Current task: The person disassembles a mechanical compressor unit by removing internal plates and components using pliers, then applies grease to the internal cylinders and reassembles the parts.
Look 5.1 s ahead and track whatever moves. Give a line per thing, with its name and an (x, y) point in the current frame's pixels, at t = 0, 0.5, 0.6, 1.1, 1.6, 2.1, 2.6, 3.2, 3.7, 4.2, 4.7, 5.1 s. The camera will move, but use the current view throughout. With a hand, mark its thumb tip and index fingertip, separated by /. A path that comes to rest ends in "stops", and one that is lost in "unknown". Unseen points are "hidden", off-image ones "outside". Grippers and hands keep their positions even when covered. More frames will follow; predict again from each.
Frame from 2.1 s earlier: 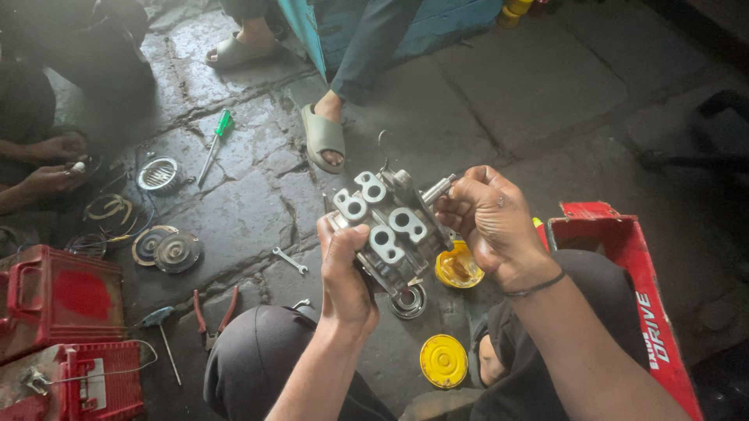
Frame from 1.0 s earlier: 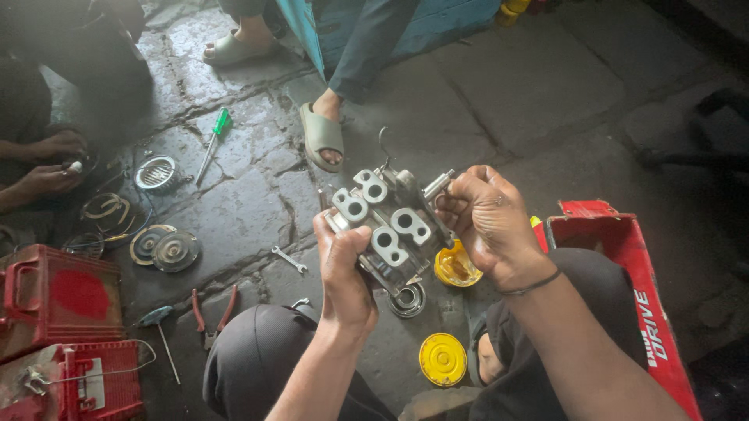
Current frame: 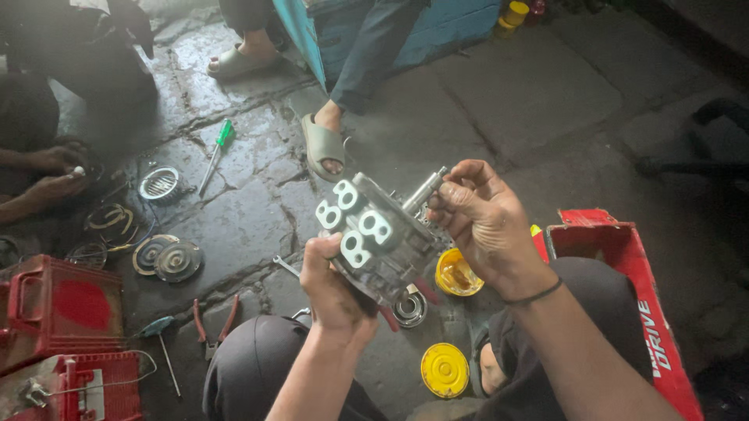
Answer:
metal compressor body with shaft: (377, 241) (381, 245) (382, 245) (385, 250) (389, 246) (370, 258) (362, 244) (360, 249) (365, 255) (364, 251) (342, 242) (325, 235)
large red-handled combination pliers: (400, 299) (412, 299) (415, 298) (423, 302) (418, 296) (456, 300) (509, 190) (466, 245) (479, 266) (497, 273) (456, 216) (435, 227)
left hand: (330, 232)/(377, 216) (322, 234)/(377, 217) (324, 233)/(378, 217) (316, 230)/(374, 216) (329, 232)/(379, 216) (287, 227)/(350, 198) (279, 235)/(343, 199) (291, 240)/(345, 216) (296, 242)/(354, 221) (295, 246)/(348, 223) (289, 244)/(322, 207) (284, 240)/(299, 208)
right hand: (447, 187)/(458, 171) (448, 191)/(435, 167) (448, 192)/(439, 171) (450, 204)/(436, 166) (449, 193)/(437, 189) (458, 315)/(428, 307) (491, 235)/(487, 212) (485, 254)/(486, 218) (496, 272)/(476, 230) (499, 262)/(483, 225) (468, 270)/(437, 232) (460, 296)/(436, 225)

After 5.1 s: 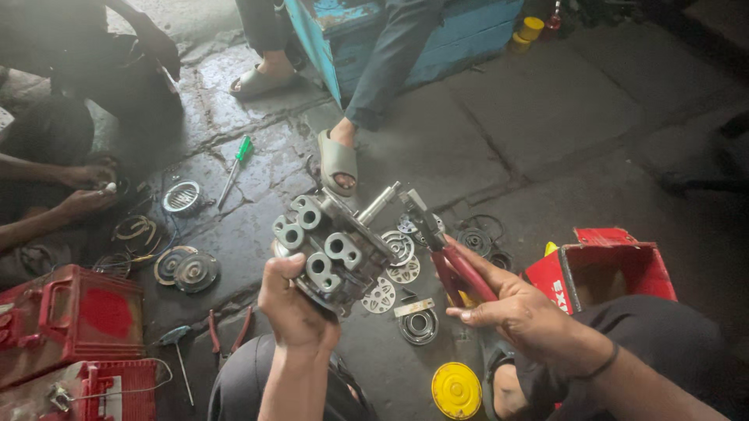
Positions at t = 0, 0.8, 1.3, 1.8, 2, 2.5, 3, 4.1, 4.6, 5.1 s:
metal compressor body with shaft: (332, 253) (347, 262) (356, 264) (341, 257) (345, 255) (348, 258) (349, 260) (355, 256) (359, 261) (403, 295)
large red-handled combination pliers: (442, 246) (455, 254) (464, 252) (453, 254) (447, 257) (445, 256) (442, 253) (461, 247) (468, 254) (496, 263)
left hand: (292, 257)/(308, 226) (288, 253)/(341, 229) (296, 253)/(355, 228) (303, 260)/(324, 224) (307, 262)/(318, 230) (312, 260)/(325, 228) (305, 258)/(332, 224) (314, 274)/(351, 233) (304, 271)/(360, 237) (337, 257)/(416, 269)
right hand: (467, 317)/(443, 244) (477, 288)/(468, 283) (482, 281)/(473, 269) (481, 312)/(471, 308) (466, 315)/(428, 283) (447, 303)/(450, 306) (443, 298)/(447, 300) (485, 289)/(466, 227) (484, 280)/(468, 224) (503, 257)/(487, 219)

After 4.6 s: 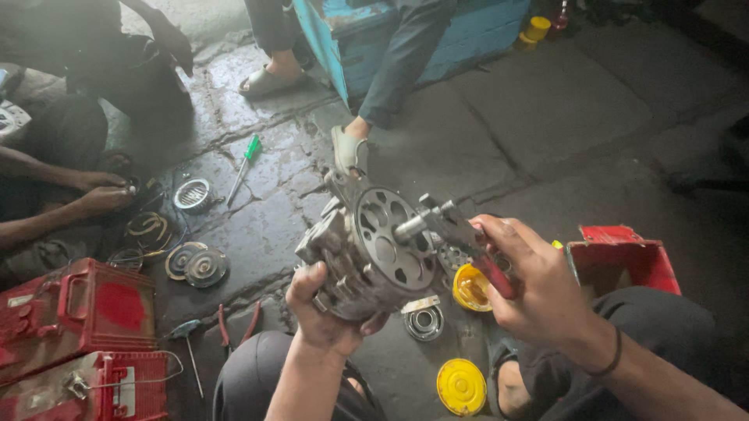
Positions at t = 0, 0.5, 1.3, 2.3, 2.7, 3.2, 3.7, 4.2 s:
metal compressor body with shaft: (367, 253) (410, 288) (371, 244) (356, 254) (346, 253) (355, 262) (362, 267) (346, 254)
large red-handled combination pliers: (476, 248) (505, 256) (481, 246) (466, 248) (464, 241) (450, 263) (453, 279) (498, 265)
left hand: (313, 262)/(369, 229) (346, 249)/(424, 263) (311, 247)/(355, 200) (288, 219)/(351, 194) (314, 304)/(310, 210) (298, 263)/(341, 225) (305, 273)/(342, 221) (279, 266)/(326, 222)
right hand: (492, 274)/(477, 217) (512, 250)/(497, 211) (490, 256)/(474, 198) (478, 256)/(454, 206) (482, 271)/(460, 205) (466, 283)/(453, 231) (454, 297)/(459, 250) (500, 295)/(510, 244)

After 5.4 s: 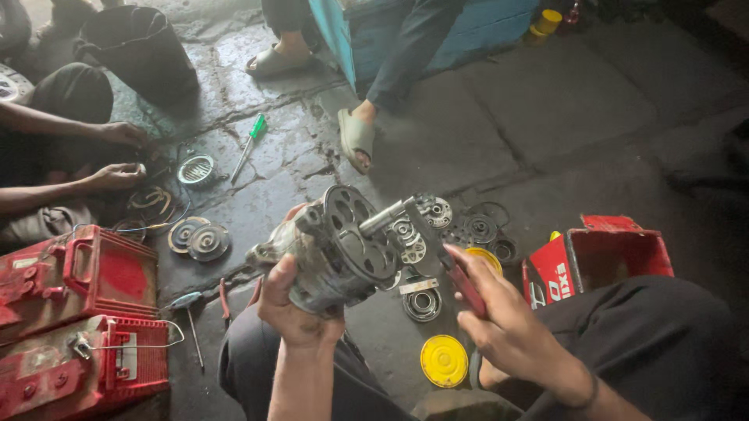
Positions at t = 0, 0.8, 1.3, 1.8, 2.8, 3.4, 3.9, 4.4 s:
metal compressor body with shaft: (334, 250) (338, 253) (341, 249) (345, 243) (355, 245) (374, 260) (374, 260) (377, 247)
large red-handled combination pliers: (447, 257) (437, 256) (440, 247) (444, 239) (451, 250) (473, 239) (483, 240) (470, 230)
left hand: (285, 261)/(307, 205) (299, 259)/(315, 208) (301, 252)/(314, 210) (301, 238)/(328, 207) (302, 240)/(336, 209) (315, 227)/(369, 220) (268, 243)/(371, 213) (319, 223)/(366, 215)
right hand: (465, 316)/(450, 251) (448, 297)/(439, 238) (446, 279)/(445, 234) (465, 281)/(448, 228) (462, 274)/(453, 229) (475, 244)/(462, 201) (489, 251)/(468, 214) (485, 245)/(474, 200)

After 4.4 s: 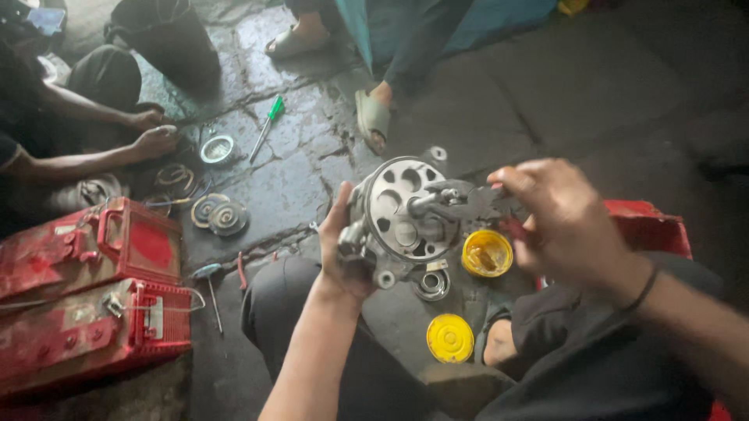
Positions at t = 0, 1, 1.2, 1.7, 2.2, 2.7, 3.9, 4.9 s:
metal compressor body with shaft: (400, 216) (416, 220) (422, 222) (423, 230) (430, 215) (430, 236) (437, 237) (439, 263)
large red-handled combination pliers: (494, 203) (493, 207) (497, 210) (493, 216) (500, 200) (503, 220) (508, 221) (506, 241)
left hand: (346, 190)/(392, 184) (345, 245)/(404, 193) (354, 220)/(411, 188) (372, 229)/(413, 197) (363, 228)/(420, 189) (393, 205)/(442, 196) (381, 218)/(434, 192) (387, 232)/(444, 213)
right hand: (508, 220)/(501, 172) (506, 221)/(496, 182) (511, 218)/(497, 179) (503, 227)/(491, 186) (508, 219)/(504, 177) (514, 232)/(502, 187) (522, 236)/(509, 189) (515, 260)/(500, 212)

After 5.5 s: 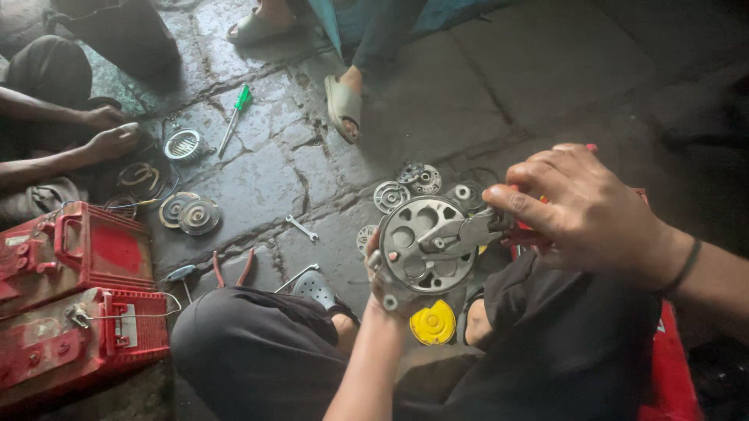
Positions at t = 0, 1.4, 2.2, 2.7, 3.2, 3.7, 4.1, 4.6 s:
metal compressor body with shaft: (424, 246) (426, 239) (427, 240) (415, 224) (405, 233) (398, 221) (397, 223) (398, 243)
large red-handled combination pliers: (494, 225) (496, 220) (501, 218) (495, 208) (481, 216) (480, 207) (490, 220) (480, 260)
left hand: (373, 222)/(433, 212) (367, 208)/(435, 202) (374, 221)/(435, 195) (357, 218)/(409, 184) (350, 231)/(392, 198) (344, 221)/(381, 190) (341, 207)/(382, 184) (351, 222)/(392, 203)
right hand: (509, 242)/(491, 193) (513, 234)/(490, 190) (512, 233)/(493, 189) (510, 235)/(492, 192) (494, 239)/(478, 198) (489, 229)/(477, 183) (502, 242)/(483, 204) (482, 308)/(483, 264)

